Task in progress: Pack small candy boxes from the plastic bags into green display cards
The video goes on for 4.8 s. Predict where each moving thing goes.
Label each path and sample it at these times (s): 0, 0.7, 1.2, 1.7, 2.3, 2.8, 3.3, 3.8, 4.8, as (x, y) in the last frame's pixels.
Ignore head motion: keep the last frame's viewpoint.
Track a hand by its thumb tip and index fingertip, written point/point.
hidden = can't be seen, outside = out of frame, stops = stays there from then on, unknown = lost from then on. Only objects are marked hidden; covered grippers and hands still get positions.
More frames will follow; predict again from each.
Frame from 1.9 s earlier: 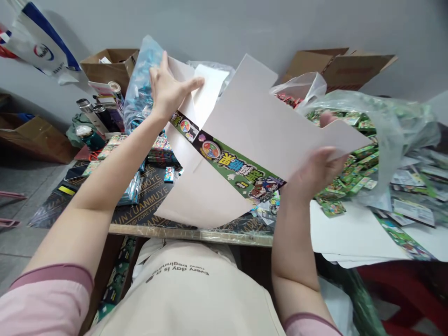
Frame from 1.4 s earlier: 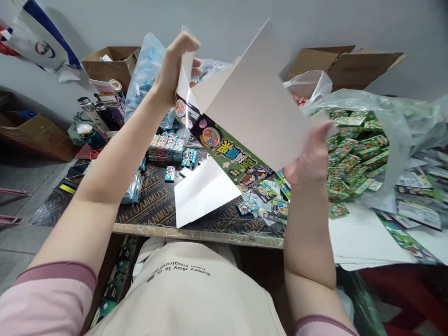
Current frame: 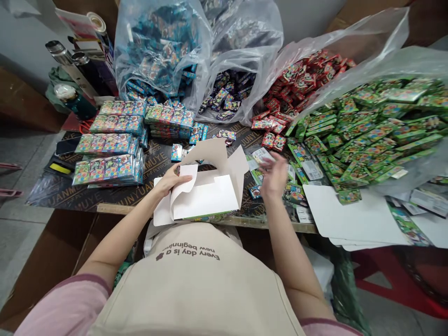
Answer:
green display box: (206, 187) (197, 194) (197, 196) (215, 202) (243, 200) (242, 164) (238, 171) (234, 182) (234, 182)
stack of small candy boxes: (106, 170) (106, 170) (106, 170) (106, 170) (106, 170) (106, 170) (106, 170) (111, 171) (138, 177)
left hand: (192, 177)/(186, 164) (175, 171)/(177, 169) (190, 186)/(180, 163) (196, 194)/(191, 174) (243, 261)/(251, 219) (215, 209)/(219, 206) (127, 182)/(123, 183) (71, 175)/(87, 186) (123, 192)/(115, 168)
right hand: (282, 159)/(273, 152) (215, 166)/(209, 172) (201, 184)/(198, 161) (215, 191)/(212, 170) (332, 164)/(262, 137) (231, 189)/(235, 171) unknown

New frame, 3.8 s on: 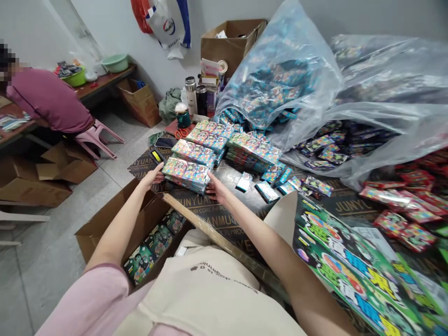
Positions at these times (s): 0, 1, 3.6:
stack of small candy boxes: (187, 173) (205, 189) (271, 219)
left hand: (163, 164)/(165, 176) (191, 195)/(190, 171) (246, 149)/(246, 156)
right hand: (209, 173)/(206, 185) (215, 202)/(226, 181) (310, 121)/(297, 124)

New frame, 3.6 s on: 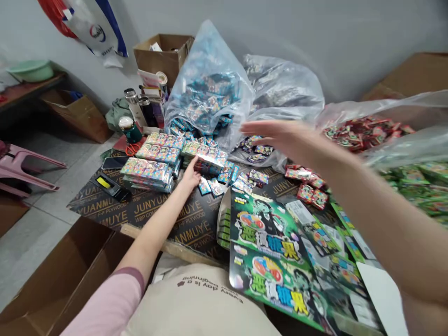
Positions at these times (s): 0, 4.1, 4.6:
green display box: (265, 238) (267, 227) (260, 228)
stack of small candy boxes: (205, 156) (271, 221) (260, 224)
right hand: (234, 131)/(228, 133) (262, 227)/(259, 195) (253, 234)/(248, 201)

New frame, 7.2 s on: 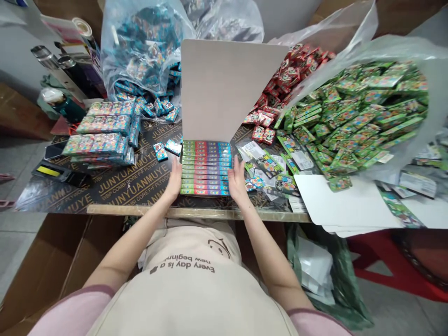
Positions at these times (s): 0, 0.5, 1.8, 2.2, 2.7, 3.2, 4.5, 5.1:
green display box: (206, 168) (211, 180) (209, 170) (209, 165) (193, 185) (183, 179) (183, 179) (185, 186)
right hand: (234, 169)/(236, 157) (270, 193)/(242, 199) (231, 197)/(235, 183) (227, 194)/(220, 182) (211, 196)/(234, 174) (57, 183)/(59, 178) unknown

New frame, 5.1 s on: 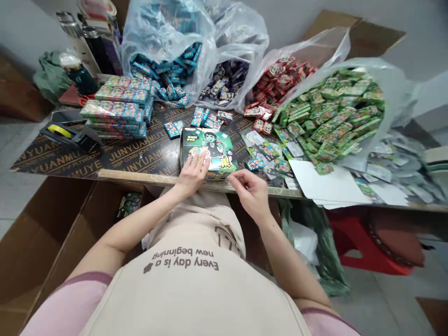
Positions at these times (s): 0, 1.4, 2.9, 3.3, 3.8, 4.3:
piece of clear tape: (230, 176) (244, 200) (220, 195) (212, 185) (211, 181) (208, 184)
left hand: (207, 181)/(212, 160) (191, 172)/(179, 154) (207, 182)/(212, 166) (207, 183)/(211, 167) (208, 183)/(211, 167) (214, 185)/(214, 166)
right hand: (230, 175)/(229, 180) (252, 198)/(246, 200) (225, 199)/(222, 203) (214, 184)/(213, 190) (210, 178)/(213, 191) (210, 187)/(212, 198)

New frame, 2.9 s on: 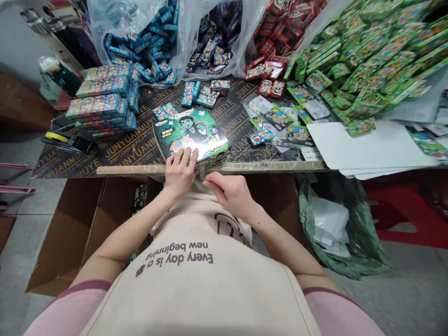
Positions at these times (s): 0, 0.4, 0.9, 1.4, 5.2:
piece of clear tape: (203, 180) (202, 169) (202, 165) (202, 168) hidden
right hand: (207, 183)/(207, 188) (203, 168)/(205, 175) (200, 162)/(206, 176) (204, 172)/(208, 182) unknown

